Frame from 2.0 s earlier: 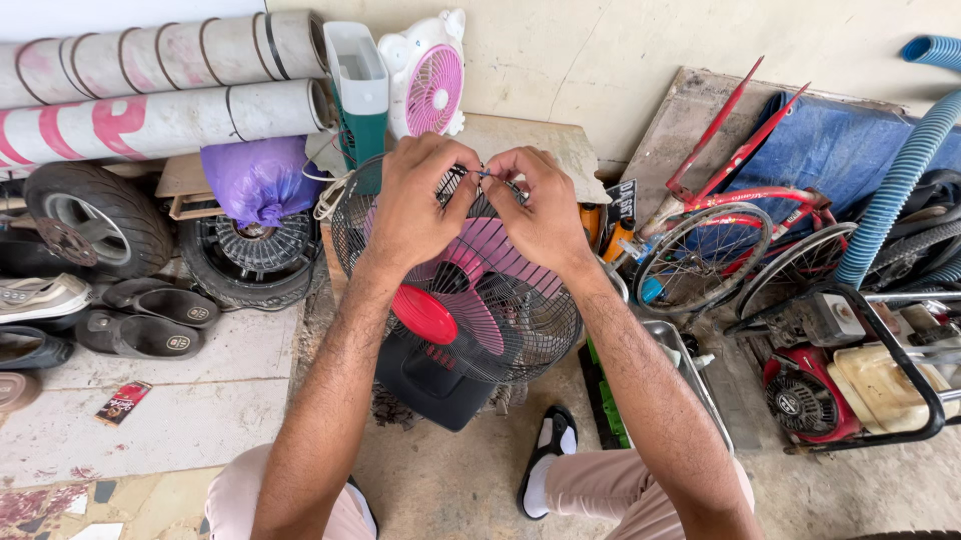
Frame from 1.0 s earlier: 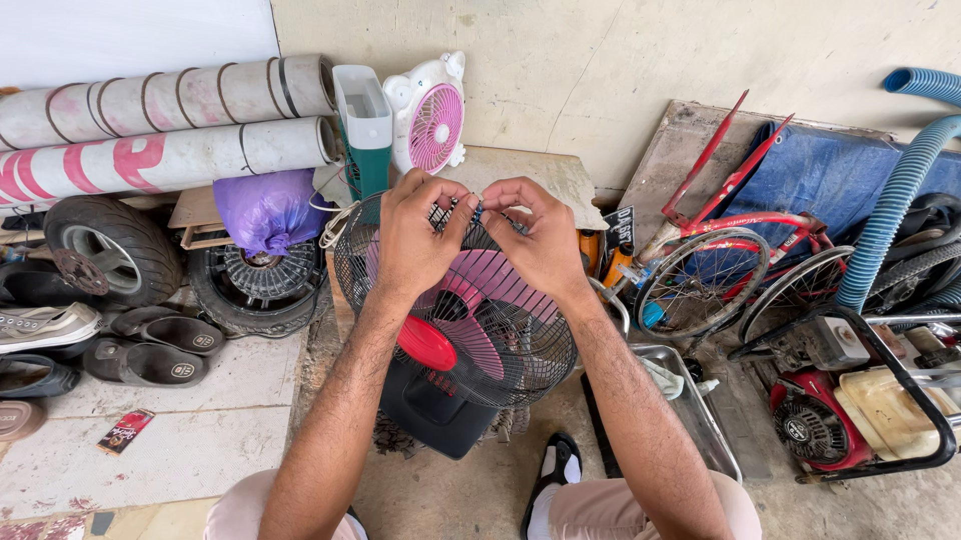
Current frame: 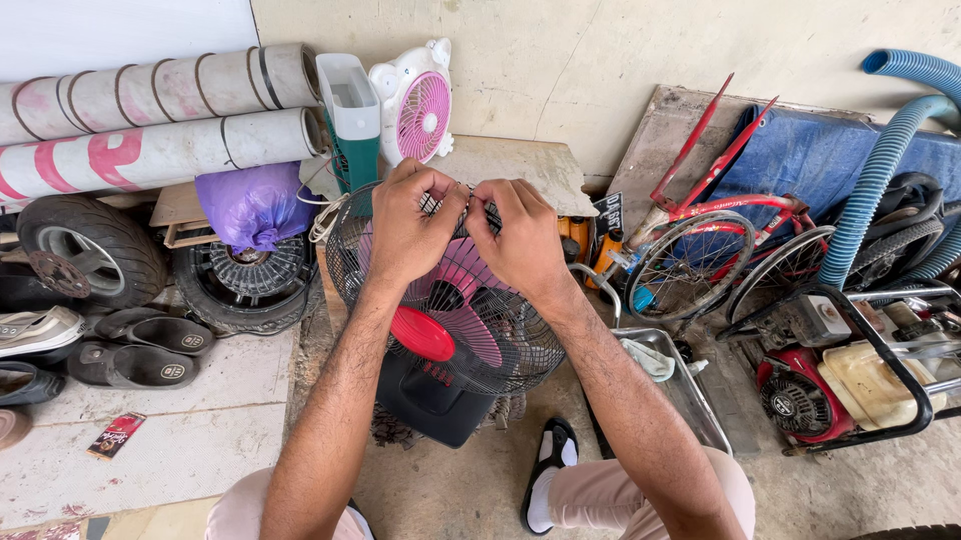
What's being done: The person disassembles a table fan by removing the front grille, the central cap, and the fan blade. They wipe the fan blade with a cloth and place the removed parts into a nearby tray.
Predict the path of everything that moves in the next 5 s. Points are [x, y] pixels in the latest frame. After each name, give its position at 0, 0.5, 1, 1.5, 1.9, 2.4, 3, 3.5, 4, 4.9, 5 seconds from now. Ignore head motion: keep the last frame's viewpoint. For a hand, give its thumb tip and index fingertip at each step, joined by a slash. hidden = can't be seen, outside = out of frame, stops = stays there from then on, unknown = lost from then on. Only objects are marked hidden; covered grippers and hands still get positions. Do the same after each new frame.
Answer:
black wire front fan grille: [440, 309] [438, 311] [434, 313] [433, 311] [432, 311] [430, 309] [429, 305] [430, 311] [431, 320] [378, 351] [369, 355]
red round grille cap: [422, 333] [422, 333] [422, 333] [422, 333] [422, 333] [422, 333] [414, 328] [423, 335] [430, 348] [391, 369] [393, 374]
left hand: [460, 190]/[453, 195] [461, 193]/[451, 197] [466, 194]/[457, 195] [470, 195]/[461, 195] [467, 191]/[457, 193] [464, 193]/[453, 191] [450, 207]/[433, 185] [403, 240]/[359, 212] [320, 275]/[328, 271] [302, 298]/[304, 296] [292, 305]/[294, 301]
right hand: [474, 206]/[482, 197] [479, 195]/[476, 195] [477, 200]/[471, 195] [468, 240]/[482, 229] [454, 308]/[477, 225] [457, 302]/[472, 237] [462, 308]/[479, 247] [466, 316]/[477, 260] [451, 351]/[444, 314] [427, 381]/[416, 371] [416, 399]/[409, 363]

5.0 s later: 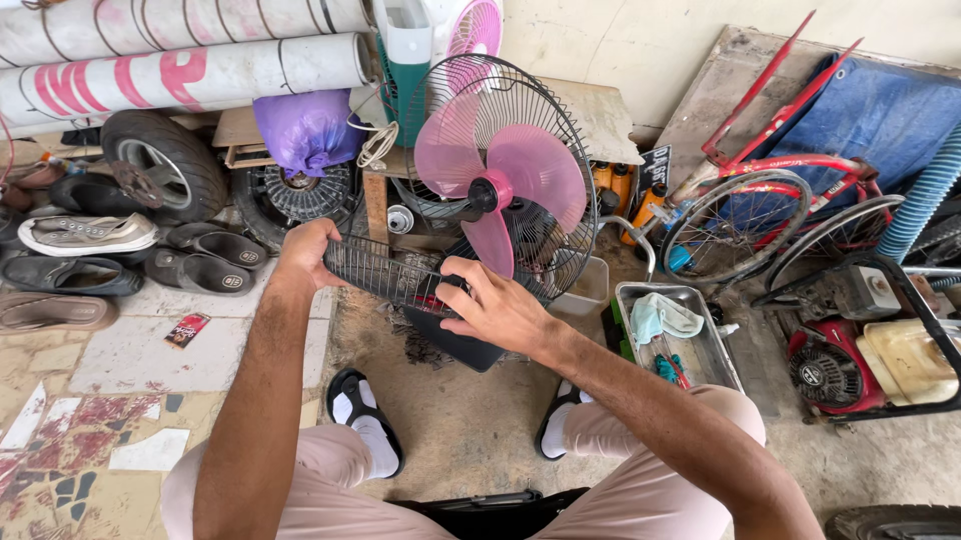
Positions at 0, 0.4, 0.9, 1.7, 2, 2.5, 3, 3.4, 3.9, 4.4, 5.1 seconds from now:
black wire front fan grille: [405, 282] [351, 284] [273, 224] [297, 61] [430, 25] [662, 67] [733, 148] [716, 193] [707, 217] [696, 212] [720, 214]
red round grille cap: [426, 303] [363, 297] [296, 235] [309, 77] [439, 46] [686, 86] [751, 165] [729, 200] [709, 220] [699, 216] [726, 220]
left hand: [335, 231]/[337, 228] [279, 237]/[256, 214] [169, 214]/[125, 186] [155, 140]/[121, 129] [356, 121]/[287, 106] [609, 157]/[533, 119] [670, 235]/[624, 180] [629, 247]/[609, 209] [612, 263]/[600, 222] [601, 267]/[590, 222] [600, 273]/[597, 218]
right hand: [447, 324]/[443, 287] [409, 337]/[423, 306] [367, 288]/[381, 260] [435, 162]/[429, 138] [534, 148]/[541, 133] [703, 209]/[713, 190] [728, 296]/[727, 233] [700, 234]/[708, 216] [674, 247]/[679, 242] [665, 245]/[672, 241] [680, 253]/[747, 207]

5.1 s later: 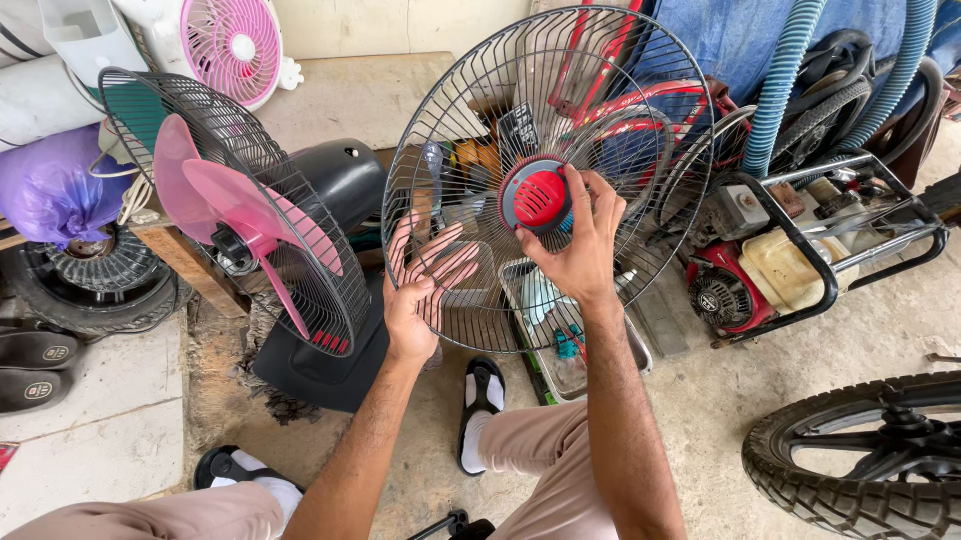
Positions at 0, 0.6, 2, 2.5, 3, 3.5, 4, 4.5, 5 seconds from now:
black wire front fan grille: [544, 183] [535, 168] [552, 222] [539, 203] [531, 184] [494, 144] [490, 127] [433, 67] [403, 85]
red round grille cap: [538, 197] [534, 181] [537, 229] [473, 335] stops
left hand: [426, 285]/[414, 217] [424, 280]/[405, 212] [432, 280]/[422, 215] [416, 271]/[405, 208] [429, 245]/[407, 197] [440, 189]/[408, 179] [439, 188]/[416, 184] [421, 216]/[410, 210] [411, 227]/[400, 223]
right hand: [520, 233]/[570, 169] [521, 220]/[521, 205] [559, 204]/[576, 194] [551, 221]/[568, 195] [521, 238]/[539, 205] [553, 226]/[596, 195] [563, 209]/[566, 200] [480, 144]/[488, 136] [445, 147]/[466, 146]

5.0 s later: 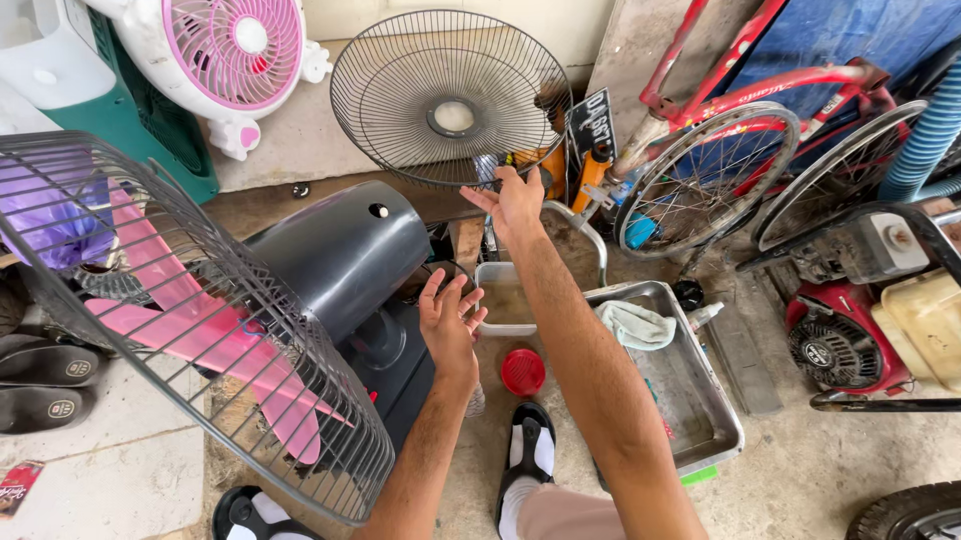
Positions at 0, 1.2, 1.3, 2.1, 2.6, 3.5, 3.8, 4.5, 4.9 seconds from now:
black wire front fan grille: [451, 102] hidden hidden hidden hidden [439, 124] stops
red round grille cap: [521, 370] [507, 363] [506, 367] [503, 375] [508, 383] [503, 249] [501, 166] [474, 163] [474, 163]
left hand: [456, 286]/[443, 272] [499, 357]/[500, 349] [498, 359]/[500, 351] [491, 365]/[490, 358] [494, 367]/[490, 361] [467, 294]/[466, 283] [472, 290]/[473, 281] [472, 274]/[475, 266] [516, 301]/[518, 289]
right hand: [501, 171]/[527, 163] [512, 368]/[512, 348] [512, 373]/[511, 349] [510, 366]/[503, 347] [507, 360]/[504, 353] [535, 246]/[534, 236] [532, 179]/[539, 175] [509, 187]/[517, 182] [498, 206]/[503, 199]

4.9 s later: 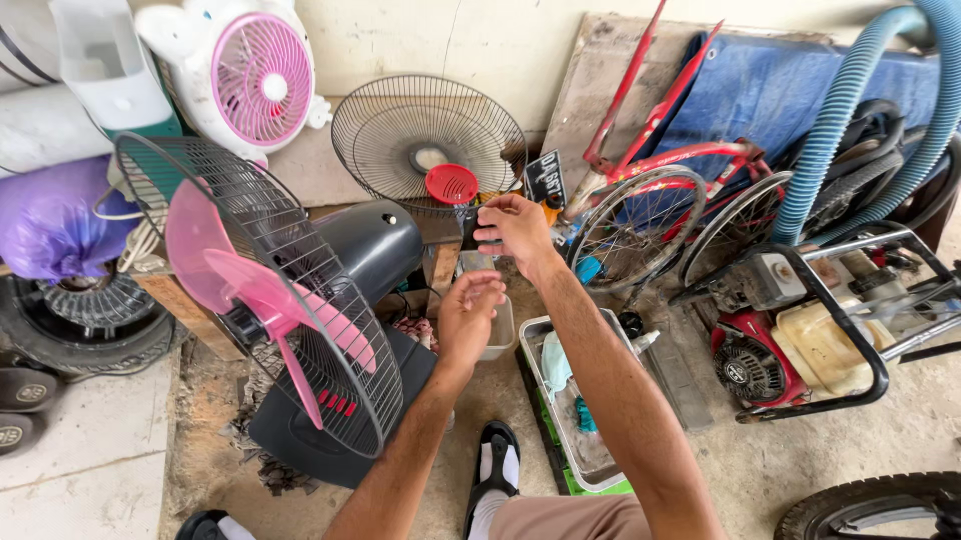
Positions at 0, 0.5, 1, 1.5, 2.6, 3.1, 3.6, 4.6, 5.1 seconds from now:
black table fan body: [318, 300] [318, 300] [318, 300] [334, 336] [328, 336] [309, 354] [292, 358] stops
pink fan blade: [267, 297] [267, 297] [267, 297] [267, 297] [267, 297] [267, 297] [262, 323] [260, 310] [266, 310]
black blade retaining knob: [245, 321] [245, 321] [245, 321] [245, 321] [245, 321] [256, 333] [266, 345] [254, 342] [267, 333]
left hand: [496, 287]/[497, 278] [554, 363]/[552, 346] [522, 454]/[520, 433] [494, 475]/[496, 457] [431, 420]/[417, 364] [335, 372]/[312, 364] [299, 342]/[238, 329] [284, 335]/[250, 338] [292, 324]/[255, 330]
right hand: [481, 211]/[484, 207] [481, 262]/[485, 247] [380, 440]/[406, 274] [411, 384]/[411, 281] [458, 326]/[462, 279] [415, 349]/[365, 325] [292, 337]/[233, 305] [269, 329]/[250, 310] [279, 326]/[256, 310]

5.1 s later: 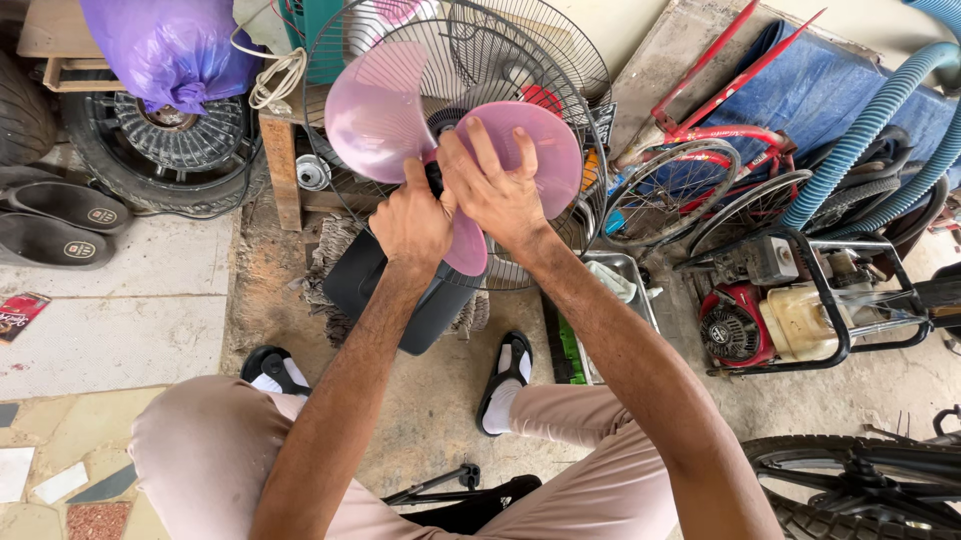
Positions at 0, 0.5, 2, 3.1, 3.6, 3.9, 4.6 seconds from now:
black blade retaining knob: [434, 179] [447, 175] [440, 169] [445, 177] stops
left hand: [461, 175]/[417, 176] [466, 192]/[427, 163] [465, 173]/[423, 155] [470, 191]/[426, 191] [467, 194]/[432, 167] [464, 203]/[440, 163] [473, 194]/[431, 195]
right hand: [456, 172]/[448, 151] [472, 165]/[461, 137] [469, 167]/[466, 136] [473, 186]/[463, 143] [472, 188]/[464, 140] [478, 195]/[468, 140] [476, 186]/[469, 143]

